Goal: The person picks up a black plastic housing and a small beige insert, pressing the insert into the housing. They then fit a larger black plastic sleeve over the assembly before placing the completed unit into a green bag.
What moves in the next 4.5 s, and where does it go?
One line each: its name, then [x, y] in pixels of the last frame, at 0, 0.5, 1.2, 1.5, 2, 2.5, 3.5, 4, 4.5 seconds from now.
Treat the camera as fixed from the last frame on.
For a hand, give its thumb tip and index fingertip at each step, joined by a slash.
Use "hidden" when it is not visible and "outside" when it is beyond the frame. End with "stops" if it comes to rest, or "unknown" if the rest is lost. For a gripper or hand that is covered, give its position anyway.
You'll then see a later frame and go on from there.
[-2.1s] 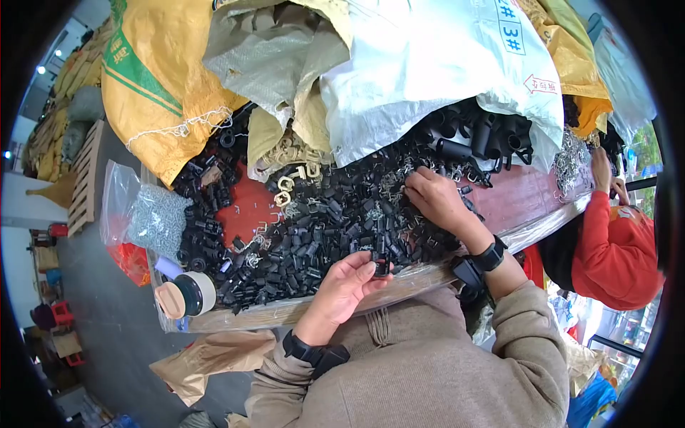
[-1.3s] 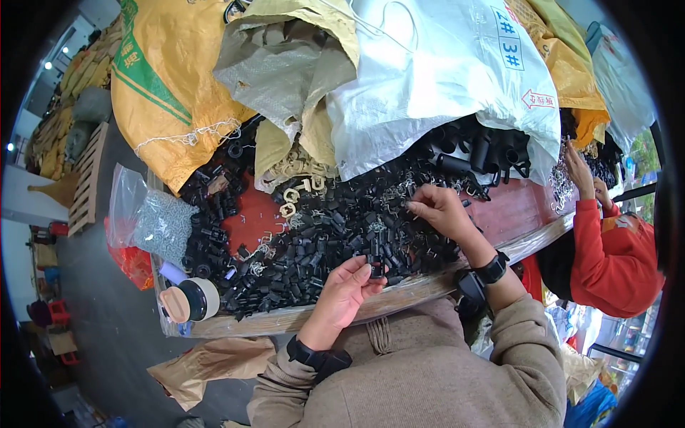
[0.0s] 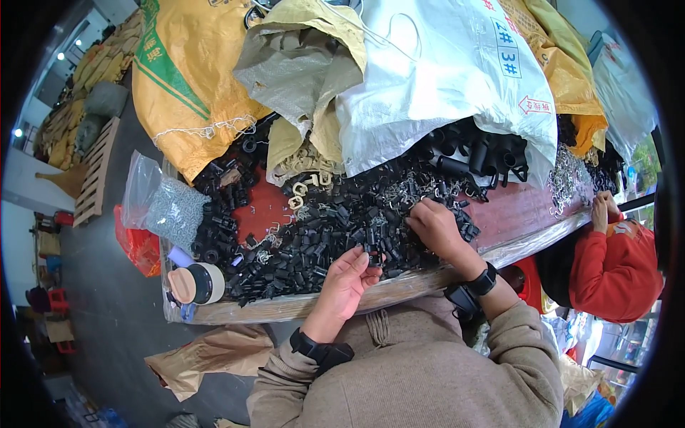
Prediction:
black plastic housing: [374, 257] [376, 249] [382, 250] [378, 245] [391, 264] [376, 266] [336, 248] [368, 243] [368, 250]
small beige insert: hidden hidden hidden hidden hidden hidden [367, 234] [391, 247] [394, 242]
small metal spring clip: hidden hidden [393, 247] [390, 245] [395, 264] hidden hidden hidden hidden
left hand: [362, 256]/[371, 249] [365, 248]/[373, 242] [370, 253]/[381, 240] [368, 249]/[377, 237] [378, 264]/[388, 255] [370, 268]/[377, 258] [328, 256]/[339, 246] [357, 248]/[369, 240] [365, 257]/[370, 246]
right hand: [412, 221]/[417, 216] [415, 224]/[416, 217] [401, 245]/[400, 249] [398, 240]/[399, 243] [402, 265]/[405, 261] [387, 269]/[391, 264] [374, 232]/[376, 236] [394, 252]/[389, 248] [402, 239]/[405, 242]

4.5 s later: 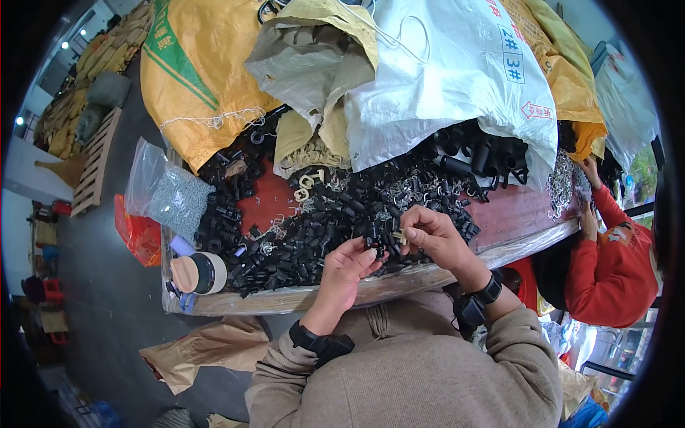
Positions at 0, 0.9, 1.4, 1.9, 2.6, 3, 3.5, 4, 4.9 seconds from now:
black plastic housing: [372, 244] [355, 237] [338, 237] [369, 247] [387, 260] [392, 267] [386, 257] [393, 266] [392, 266]
small beige insert: [399, 236] [356, 248] [342, 246] [374, 249] [385, 255] [390, 266] [383, 255] [382, 268] [388, 265]
large black plastic sleeve: [456, 167] [456, 167] [456, 167] [456, 167] [456, 167] [456, 167] [457, 166] [430, 258] [416, 267]
small black plastic button: hidden [366, 213] [367, 213] [381, 261] [391, 253] hidden hidden hidden hidden
left hand: [370, 251]/[374, 240] [353, 251]/[360, 245] [337, 249]/[342, 243] [369, 253]/[365, 240] [379, 254]/[385, 250] [388, 267]/[395, 267] [381, 257]/[384, 245] [382, 271]/[385, 260] [391, 268]/[388, 261]
right hand: [407, 233]/[409, 237] [369, 219]/[373, 205] [369, 221]/[371, 214] [387, 266]/[386, 268] [394, 261]/[395, 243] [419, 254]/[418, 242] [461, 174]/[463, 156] [436, 254]/[420, 250] [417, 245]/[407, 269]

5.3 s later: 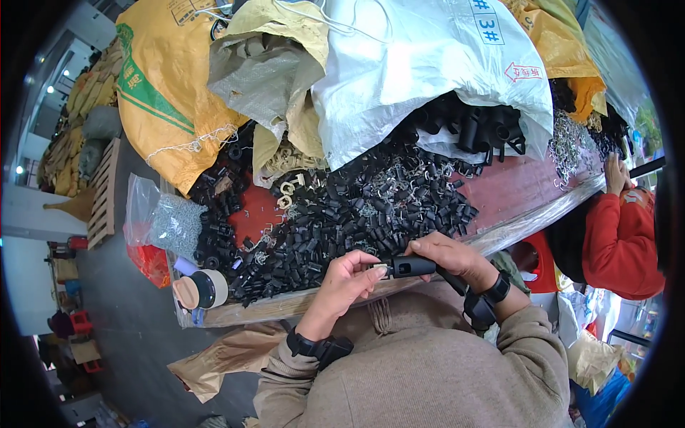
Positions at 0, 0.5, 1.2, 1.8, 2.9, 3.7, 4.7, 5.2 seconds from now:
black plastic housing: [385, 269] [373, 260] [382, 263] [383, 261] [388, 261] [389, 258] [357, 250] [370, 255]
small beige insert: [380, 267] [374, 258] [378, 261] [380, 259] hidden [383, 255] [358, 248] [369, 254]
large black plastic sleeve: [413, 266] [435, 219] [410, 198] stops
left hand: [382, 270]/[381, 264] [376, 262]/[374, 253] [370, 256]/[374, 251] [371, 256]/[375, 248] [378, 261]/[382, 249] [381, 258]/[390, 250] [351, 249]/[352, 232] [359, 256]/[365, 241]
right hand: [413, 241]/[409, 269] [439, 216]/[433, 214] [390, 270]/[382, 251] [391, 268]/[387, 249] [385, 276]/[394, 254] [389, 268]/[393, 252] [400, 240]/[397, 232] [396, 245]/[398, 239]

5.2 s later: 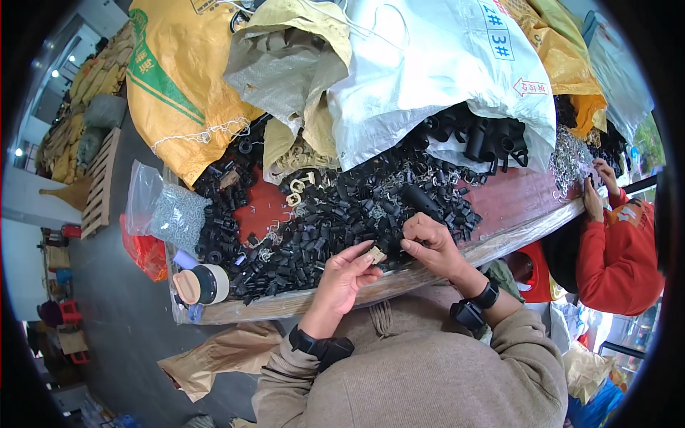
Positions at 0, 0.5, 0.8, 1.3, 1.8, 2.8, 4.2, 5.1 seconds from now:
black plastic housing: [378, 256] [387, 252] [384, 250] [389, 253] [390, 249] [388, 256] [391, 259] [386, 257]
large black plastic sleeve: [421, 200] [421, 200] [421, 200] [421, 200] [421, 200] [421, 200] [425, 247] [402, 255]
left hand: [367, 256]/[372, 242] [375, 245]/[384, 248] [370, 241]/[379, 246] [378, 256]/[385, 246] [380, 253]/[382, 238] [380, 260]/[383, 243] [378, 262]/[383, 251] [379, 255]/[385, 248]
right hand: [404, 247]/[406, 241] [411, 241]/[399, 229] [404, 237]/[391, 228] [396, 259]/[390, 240] [395, 258]/[396, 239] [393, 264]/[395, 248] [433, 243]/[424, 228] [412, 242]/[403, 245]

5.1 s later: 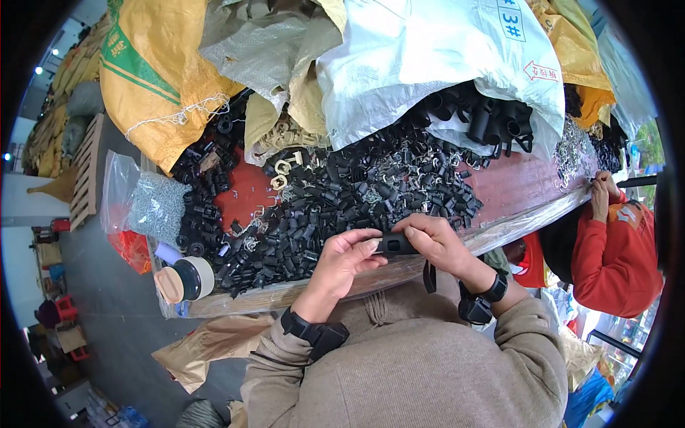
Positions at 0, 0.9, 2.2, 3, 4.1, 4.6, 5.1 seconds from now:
large black plastic sleeve: [399, 244] [417, 270] hidden hidden hidden hidden hidden
left hand: [374, 243]/[380, 234] [392, 252]/[392, 234] [262, 199]/[244, 186] [244, 186]/[234, 176] [208, 83]/[197, 75] [203, 57]/[196, 48] [220, 109]/[215, 100]
right hand: [411, 230]/[400, 232] [420, 303]/[383, 257] [496, 268]/[492, 264] [501, 278]/[498, 274] [516, 246]/[519, 242] [525, 212]/[527, 208] [536, 218]/[536, 215]

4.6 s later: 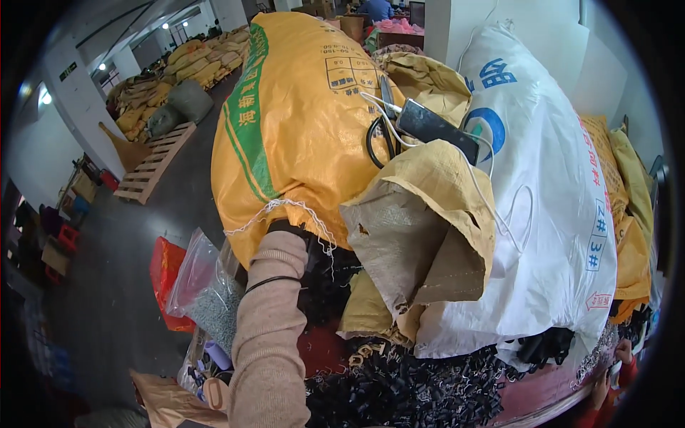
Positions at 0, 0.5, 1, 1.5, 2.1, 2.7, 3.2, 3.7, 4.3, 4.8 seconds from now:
black plastic housing: hidden hidden hidden hidden hidden hidden [337, 322] [342, 410] outside [394, 424]
left hand: [332, 183]/[326, 165] [328, 250]/[325, 233] [312, 234]/[307, 217] [318, 221]/[314, 202] [321, 248]/[311, 224] [330, 267]/[327, 260] [340, 327]/[336, 318] [334, 397]/[354, 395] outside [408, 427]/[405, 423]
right hand: [537, 402]/[541, 398] [545, 404]/[547, 401] outside/[512, 427] outside outside [494, 423]/[497, 420] outside outside [445, 401]/[449, 400] [429, 414]/[430, 412]

